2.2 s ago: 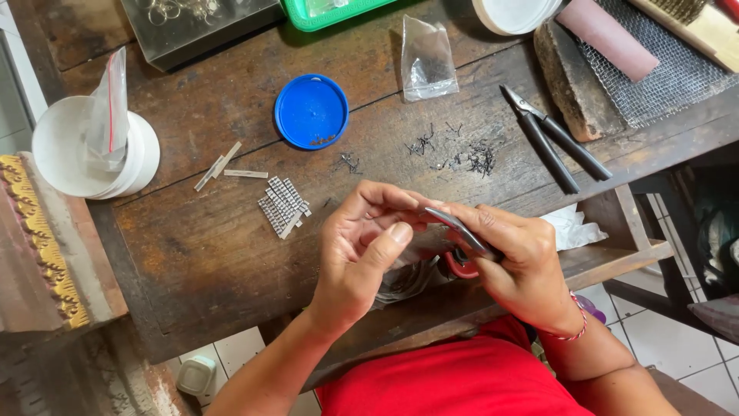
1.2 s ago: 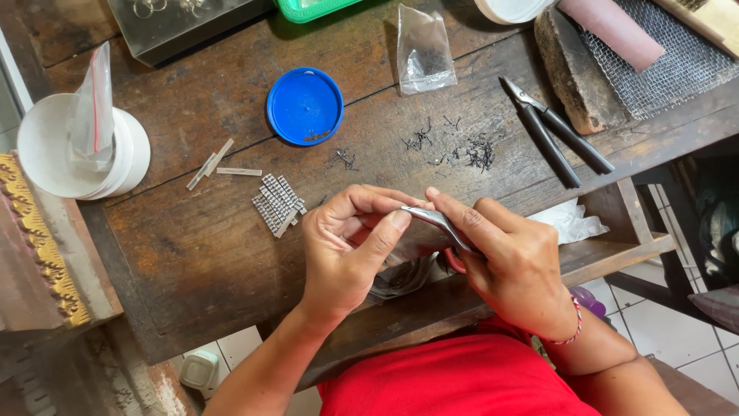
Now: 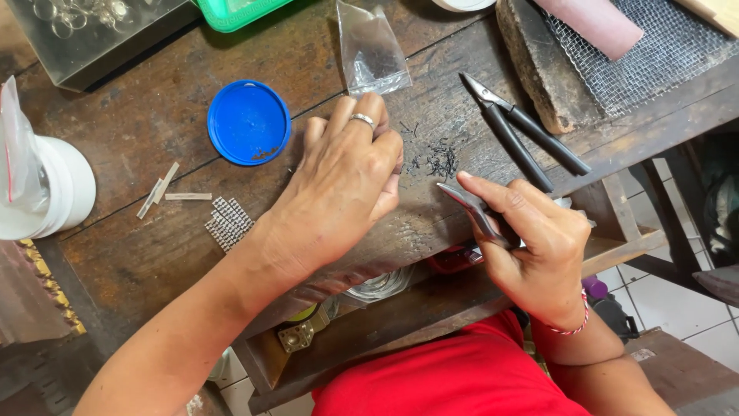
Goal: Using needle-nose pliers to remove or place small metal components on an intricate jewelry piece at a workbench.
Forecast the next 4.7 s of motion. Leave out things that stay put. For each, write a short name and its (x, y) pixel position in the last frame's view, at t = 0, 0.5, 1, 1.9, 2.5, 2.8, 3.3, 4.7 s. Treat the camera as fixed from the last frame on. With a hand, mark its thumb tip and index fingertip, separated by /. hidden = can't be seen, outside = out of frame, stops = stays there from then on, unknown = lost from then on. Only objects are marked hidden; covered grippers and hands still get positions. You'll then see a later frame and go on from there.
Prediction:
needle-nose pliers with red handles: (483, 216) (456, 218) (422, 246) (426, 254) (425, 232) (404, 236) (404, 229) (420, 274)
left hand: (383, 176)/(382, 167) (366, 219)/(359, 211) (361, 242)/(353, 237) (361, 254)/(360, 243) (349, 246)/(349, 225) (342, 227)/(345, 222) (328, 216)/(331, 207) (339, 267)/(349, 263)
right hand: (482, 209)/(462, 180) (451, 214)/(436, 179) (424, 240)/(389, 207) (434, 245)/(387, 219) (457, 223)/(405, 195) (388, 259)/(387, 194) (423, 213)/(391, 186) (406, 283)/(369, 253)

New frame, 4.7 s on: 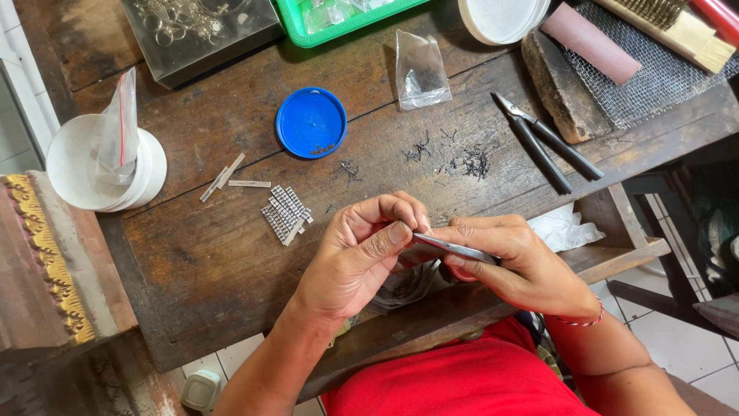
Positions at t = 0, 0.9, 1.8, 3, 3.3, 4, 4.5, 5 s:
needle-nose pliers with red handles: (464, 252) (461, 242) (517, 202) (514, 219) (513, 220) (502, 213) (485, 197) (495, 211)
left hand: (405, 231)/(412, 229) (411, 229)/(409, 229) (318, 171)/(322, 170) (382, 148)/(398, 142) (399, 164)/(415, 149) (414, 152)/(411, 155) (420, 175)/(421, 173) (438, 177)/(441, 171)
right hand: (450, 261)/(418, 232) (443, 245)/(420, 221) (506, 195)/(494, 170) (508, 209)/(493, 183) (507, 208)/(491, 184) (503, 206)/(485, 180) (509, 216)/(478, 162) (487, 213)/(471, 179)

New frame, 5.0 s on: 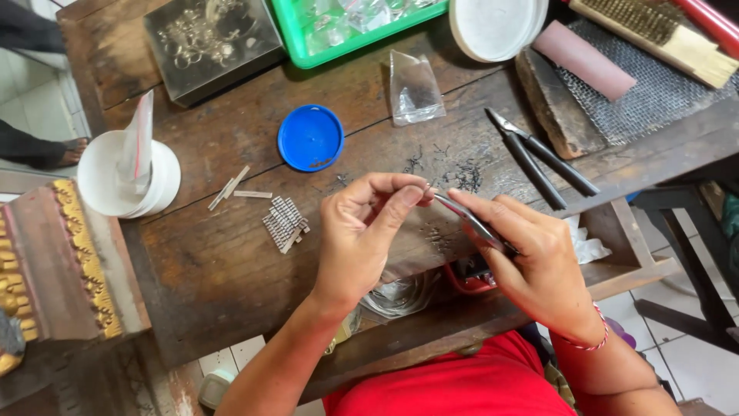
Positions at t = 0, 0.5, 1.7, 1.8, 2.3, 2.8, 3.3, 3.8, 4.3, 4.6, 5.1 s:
needle-nose pliers with red handles: (477, 225) (468, 231) (462, 228) (461, 225) (462, 218) (466, 213) (469, 226) (469, 223) (465, 214) stops
left hand: (417, 192)/(422, 186) (407, 200)/(416, 195) (405, 201)/(415, 199) (404, 198)/(413, 198) (416, 208)/(412, 177) (395, 202)/(387, 173) (404, 199)/(407, 195) (399, 203)/(408, 192) (399, 208)/(410, 175) (408, 199)/(408, 200) (401, 203)/(405, 174)
right hand: (470, 227)/(453, 194) (482, 247)/(435, 206) (466, 238)/(441, 198) (468, 236)/(442, 196) (472, 227)/(442, 191) (490, 223)/(448, 180) (469, 235)/(444, 201) (469, 233)/(442, 201) (473, 220)/(446, 186) (489, 224)/(450, 184) (486, 224)/(446, 185)

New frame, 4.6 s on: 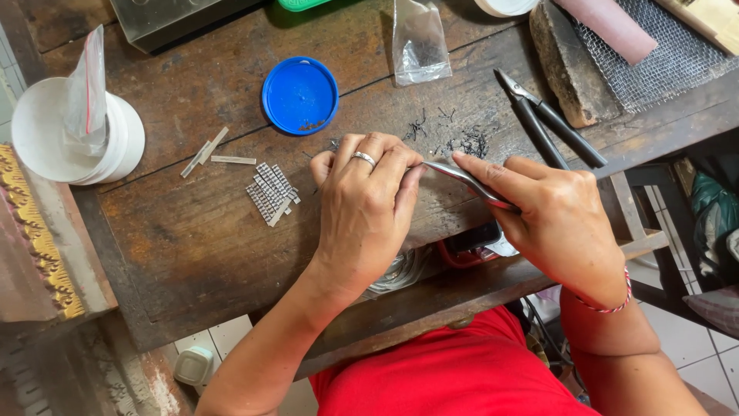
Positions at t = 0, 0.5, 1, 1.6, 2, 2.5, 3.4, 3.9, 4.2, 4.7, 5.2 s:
needle-nose pliers with red handles: (475, 185) (471, 184) (475, 179) (475, 184) (474, 186) (473, 191) (475, 193) (470, 203) (475, 203) (460, 204) (525, 177)
left hand: (416, 167)/(417, 168) (407, 172)/(414, 138) (401, 157)/(409, 150) (416, 168)/(420, 164) (408, 160)/(418, 151) (417, 165)/(418, 151) (428, 180)/(430, 178) (425, 184)/(425, 181) (430, 191)/(431, 190) (417, 185)/(414, 196) (291, 162)/(297, 153)
right hand: (496, 196)/(459, 152) (493, 196)/(454, 152) (499, 194)/(460, 145) (500, 196)/(462, 151) (497, 200)/(458, 153) (494, 204)/(459, 158) (497, 197)/(459, 152) (476, 200)/(452, 164) (472, 205)/(454, 167) (486, 207)/(453, 168) (524, 163)/(519, 135)

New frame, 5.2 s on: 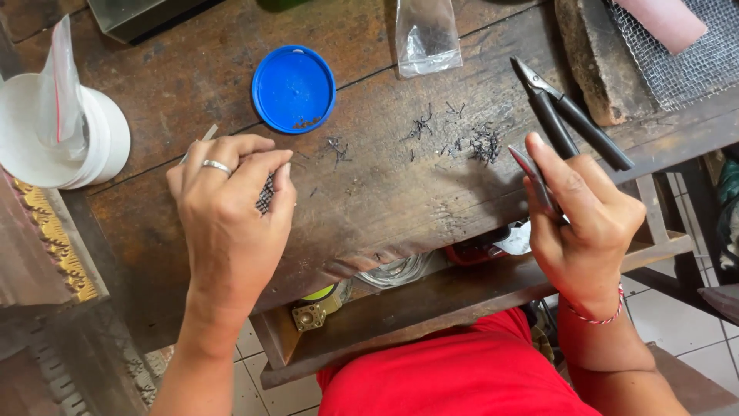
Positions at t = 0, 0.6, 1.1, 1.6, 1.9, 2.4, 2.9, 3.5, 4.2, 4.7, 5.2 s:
needle-nose pliers with red handles: (538, 186) (534, 196) (518, 194) (456, 224) (448, 225) (446, 226) (452, 231) (531, 202) (520, 213) stops
left hand: (281, 168)/(287, 159) (412, 158)/(405, 165) (399, 162)/(400, 171) (397, 219)/(412, 218) (392, 218)/(408, 222) (394, 218)/(407, 224) (385, 226)/(379, 239) (304, 151)/(310, 151) (391, 130)/(423, 127) (367, 140)/(403, 147) (381, 142)/(397, 132)
right hand: (538, 169)/(534, 139) (543, 181)/(531, 153) (542, 181)/(515, 153) (477, 218)/(443, 191) (479, 214)/(432, 195) (476, 214)/(432, 201) (456, 225)/(435, 195) (539, 182)/(529, 157) (552, 214)/(515, 170) (551, 202)/(517, 168) (552, 201)/(516, 169)

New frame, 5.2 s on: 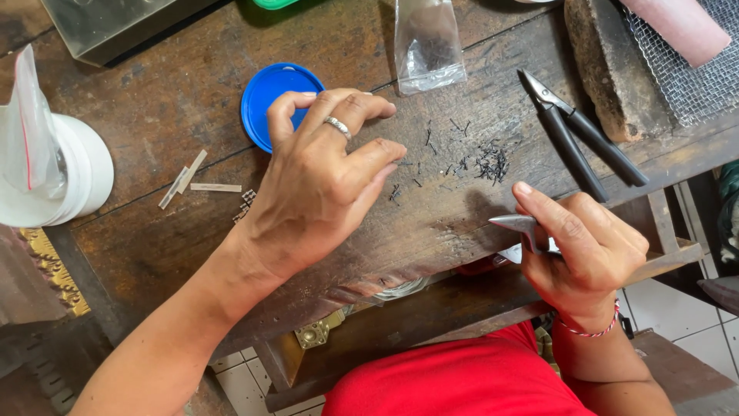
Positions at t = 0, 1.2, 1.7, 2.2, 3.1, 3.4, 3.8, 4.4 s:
needle-nose pliers with red handles: (528, 230) (526, 231) (452, 279) (440, 276) (449, 291) (451, 290) (460, 268) (456, 276)
left hand: (379, 162)/(396, 154) (367, 232)/(362, 223) (362, 261)/(345, 234) (362, 277)/(336, 259) (385, 292)/(376, 300) (391, 300)/(385, 303) (397, 276)/(393, 262) (374, 260)/(366, 254)
right hand: (560, 216)/(522, 187) (504, 228)/(498, 188) (442, 290)/(408, 250) (430, 292)/(403, 257) (443, 303)/(402, 264) (446, 301)/(404, 266) (452, 276)/(423, 248) (476, 271)/(425, 235)

